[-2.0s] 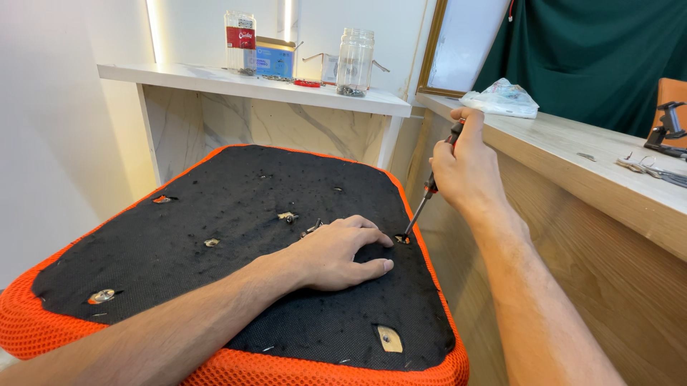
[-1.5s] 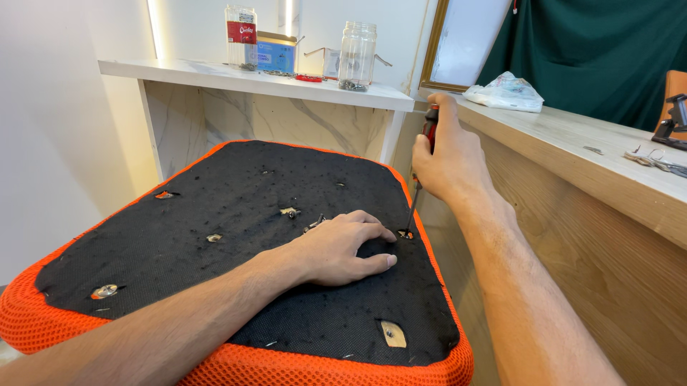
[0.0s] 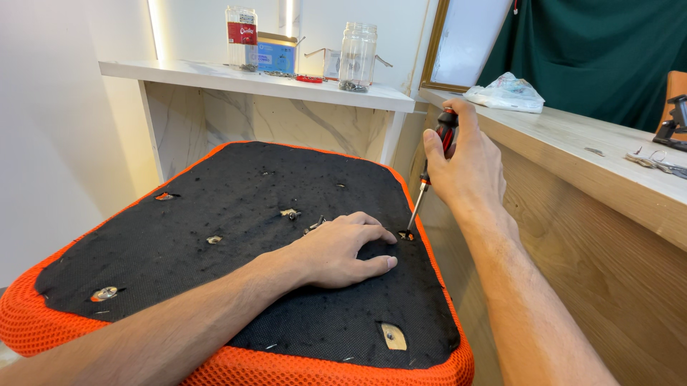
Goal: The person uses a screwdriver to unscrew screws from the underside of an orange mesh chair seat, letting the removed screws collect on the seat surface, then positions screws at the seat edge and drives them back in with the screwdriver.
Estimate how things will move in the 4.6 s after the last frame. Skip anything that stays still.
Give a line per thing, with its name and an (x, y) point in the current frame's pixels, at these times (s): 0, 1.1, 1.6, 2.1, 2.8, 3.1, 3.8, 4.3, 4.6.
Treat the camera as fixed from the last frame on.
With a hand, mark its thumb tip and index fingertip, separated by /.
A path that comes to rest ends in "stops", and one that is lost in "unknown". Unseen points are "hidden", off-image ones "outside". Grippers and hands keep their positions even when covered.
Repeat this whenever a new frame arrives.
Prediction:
right hand: (431, 140)/(449, 112) (420, 149)/(440, 113) (415, 144)/(441, 111) (414, 144)/(434, 103) (429, 151)/(450, 114) (436, 146)/(455, 110) (412, 152)/(430, 101) (416, 143)/(436, 110) (418, 137)/(434, 103)

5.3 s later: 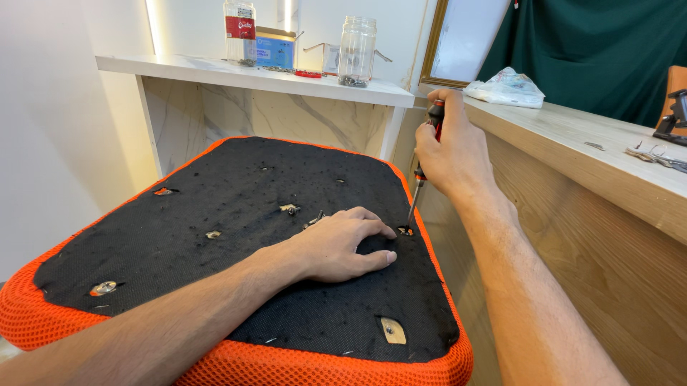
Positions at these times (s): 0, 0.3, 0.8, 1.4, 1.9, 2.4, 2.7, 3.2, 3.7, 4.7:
red and black screwdriver: (427, 153) (433, 155) (444, 159) (433, 154) (435, 154) (432, 151) (427, 153) (431, 152) stops
right hand: (422, 121)/(433, 94) (427, 127)/(448, 108) (446, 119)/(458, 94) (422, 140)/(437, 108) (424, 135)/(442, 110) (414, 135)/(437, 108) (427, 118)/(432, 91) (421, 134)/(438, 96) (423, 134)/(442, 104) (419, 135)/(437, 108)

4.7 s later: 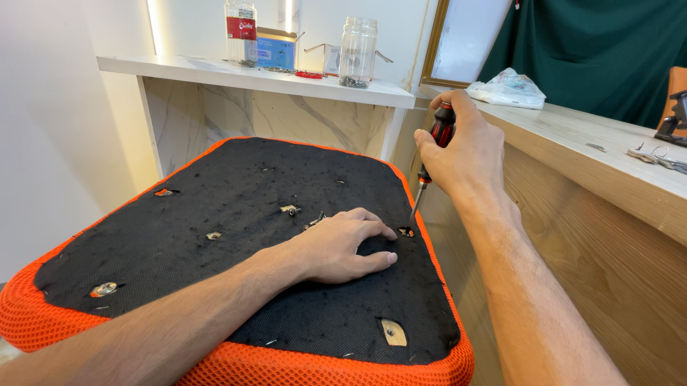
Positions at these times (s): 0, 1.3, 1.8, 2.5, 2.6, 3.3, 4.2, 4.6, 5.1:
red and black screwdriver: (434, 153) (423, 154) (433, 154) (444, 158) (444, 159) (447, 167) (453, 167) (442, 164) (433, 158)
right hand: (420, 136)/(438, 109) (418, 128)/(426, 104) (429, 135)/(442, 110) (432, 132)/(451, 109) (437, 132)/(455, 106) (485, 106)/(471, 117) (517, 136)/(455, 146) (478, 134)/(439, 139) (453, 144)/(425, 148)

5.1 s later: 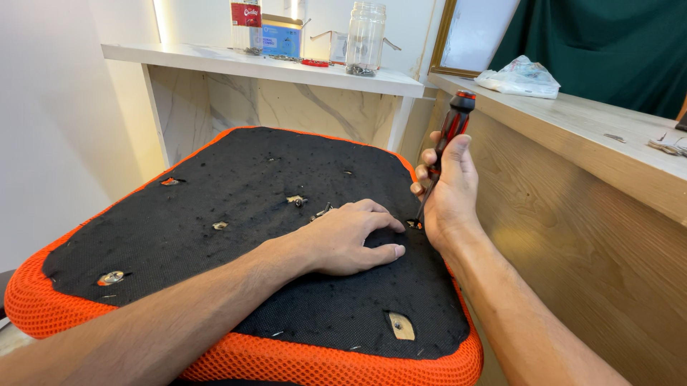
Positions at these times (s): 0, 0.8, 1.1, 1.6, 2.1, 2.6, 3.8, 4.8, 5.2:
right hand: (466, 134)/(436, 138) (485, 135)/(448, 146) (466, 135)/(444, 146) (463, 135)/(433, 144) (472, 139)/(431, 150) (483, 138)/(435, 149) (473, 136)/(429, 148) (464, 141)/(442, 148) (457, 141)/(429, 148)

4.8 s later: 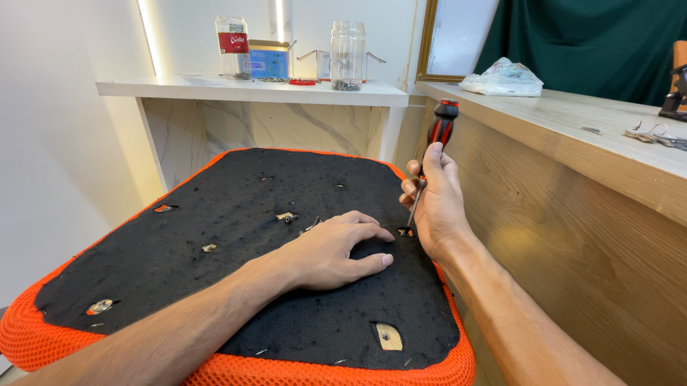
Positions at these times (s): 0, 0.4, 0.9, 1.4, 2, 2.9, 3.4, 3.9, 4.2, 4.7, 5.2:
red and black screwdriver: (432, 157) (417, 157) (424, 156) (429, 157) (425, 156) (430, 158) (433, 157) (428, 158) (430, 158) (417, 157) (424, 156)
right hand: (442, 144)/(422, 153) (434, 145)/(409, 154) (436, 144)/(417, 157) (447, 142)/(422, 159) (451, 140)/(410, 154) (450, 143)/(418, 153) (459, 142)/(421, 154) (456, 142)/(415, 157) (426, 163)/(425, 158) (442, 145)/(405, 155) (446, 146)/(411, 155)

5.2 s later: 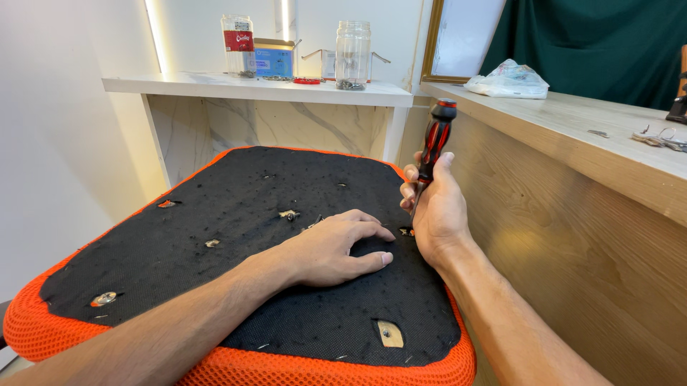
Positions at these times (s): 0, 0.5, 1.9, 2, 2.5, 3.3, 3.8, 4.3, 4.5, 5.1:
red and black screwdriver: (429, 157) (436, 156) (437, 155) (441, 158) (439, 157) (430, 157) (440, 157) (449, 162) (443, 158) (429, 154)
right hand: (451, 147)/(417, 155) (458, 145)/(425, 157) (454, 147)/(430, 158) (463, 149)/(425, 158) (464, 148)/(429, 157) (455, 141)/(420, 149) (463, 146)/(436, 157) (457, 149)/(444, 160) (447, 145)/(425, 152) (442, 146)/(416, 155)

